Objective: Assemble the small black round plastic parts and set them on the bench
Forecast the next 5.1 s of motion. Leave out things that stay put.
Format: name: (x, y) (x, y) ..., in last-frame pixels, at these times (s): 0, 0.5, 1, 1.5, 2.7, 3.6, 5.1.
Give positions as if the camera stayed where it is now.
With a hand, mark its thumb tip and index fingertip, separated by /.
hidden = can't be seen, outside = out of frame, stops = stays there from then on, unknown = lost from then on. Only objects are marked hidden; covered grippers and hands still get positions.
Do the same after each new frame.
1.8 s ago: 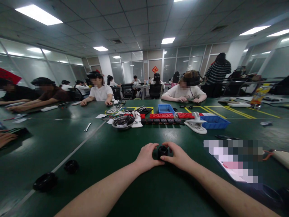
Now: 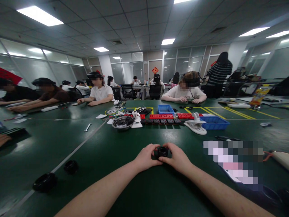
black round plastic threaded part: (157, 153) (157, 155) (155, 155) (155, 159) (157, 155) (155, 159) (155, 155)
small black plastic ring: (163, 152) (163, 153) (161, 153) (161, 159) (163, 153) (162, 159) (161, 153)
left hand: (163, 164)/(161, 146) (166, 164)/(160, 153) (162, 163)/(159, 156) (160, 170)/(162, 160) (166, 165)/(159, 153) (162, 172)/(162, 159) (162, 164)/(160, 155)
right hand: (161, 158)/(163, 148) (160, 157)/(163, 151) (160, 159)/(160, 151) (165, 166)/(156, 155) (162, 159)/(160, 150) (166, 167)/(158, 156) (163, 159)/(159, 150)

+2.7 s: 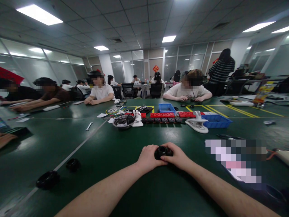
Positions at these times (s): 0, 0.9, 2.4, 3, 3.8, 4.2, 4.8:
small black plastic ring: (164, 151) (163, 158) (162, 152) (164, 156) (164, 149) (163, 151) (163, 157)
left hand: (167, 163)/(161, 151) (163, 171)/(164, 157) (163, 163)/(161, 153) (161, 167)/(163, 154) (166, 162)/(160, 149) (164, 161)/(159, 152) (162, 170)/(163, 155)
right hand: (163, 157)/(161, 149) (167, 166)/(159, 155) (164, 157)/(161, 148) (168, 164)/(161, 153) (163, 154)/(163, 146) (162, 157)/(161, 148) (167, 164)/(159, 152)

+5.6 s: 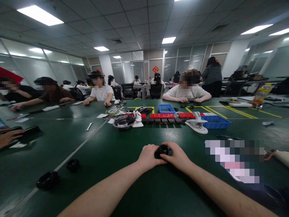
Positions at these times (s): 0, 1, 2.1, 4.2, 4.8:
black round plastic threaded part: (158, 154) (155, 147) (154, 148) hidden outside
small black plastic ring: (164, 149) (169, 150) (170, 158) (170, 158) (169, 155)
left hand: (166, 162)/(161, 150) (160, 153)/(155, 144) (160, 155)/(154, 148) unknown
right hand: (162, 155)/(162, 146) (167, 151)/(168, 141) (182, 157)/(183, 156) outside/(255, 216) (164, 155)/(166, 150)

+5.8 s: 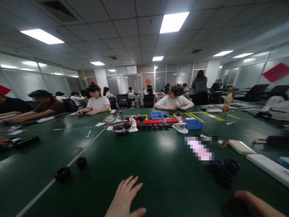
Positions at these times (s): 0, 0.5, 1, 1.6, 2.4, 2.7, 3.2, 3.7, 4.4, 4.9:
small black plastic ring: (200, 159) (242, 171) (229, 176) hidden hidden hidden hidden hidden hidden hidden
wide black round plastic fitting: (63, 174) (63, 174) (63, 174) (63, 174) (63, 174) (63, 174) (63, 174) (62, 174) (80, 197) (152, 153)

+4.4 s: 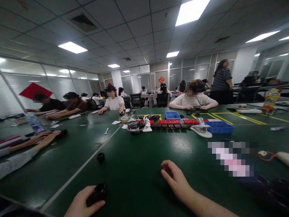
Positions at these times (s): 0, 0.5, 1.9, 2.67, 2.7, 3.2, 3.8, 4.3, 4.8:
wide black round plastic fitting: (99, 193) (170, 158) (169, 145) stops
left hand: (104, 199)/(103, 190) (174, 169)/(168, 161) (170, 149)/(170, 142) (170, 149)/(168, 143) (170, 149)/(168, 143) (172, 151)/(171, 144) (172, 150)/(167, 144) (171, 150)/(169, 144) (170, 152)/(171, 145)
right hand: (162, 170)/(162, 168) (173, 137)/(171, 139) (172, 152)/(170, 148) (169, 153)/(169, 141) (170, 153)/(169, 141) (172, 155)/(167, 148) (169, 151)/(171, 147) (169, 155)/(167, 144) (172, 156)/(167, 149)

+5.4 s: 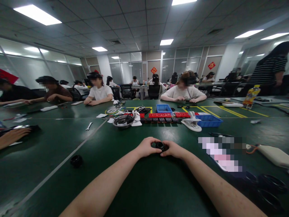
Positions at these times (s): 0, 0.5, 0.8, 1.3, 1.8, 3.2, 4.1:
right hand: (162, 155)/(160, 148) (159, 155)/(163, 149) (158, 150)/(163, 148) (163, 156)/(156, 146) (162, 156)/(157, 148) (157, 153)/(163, 148) (161, 157)/(156, 147)

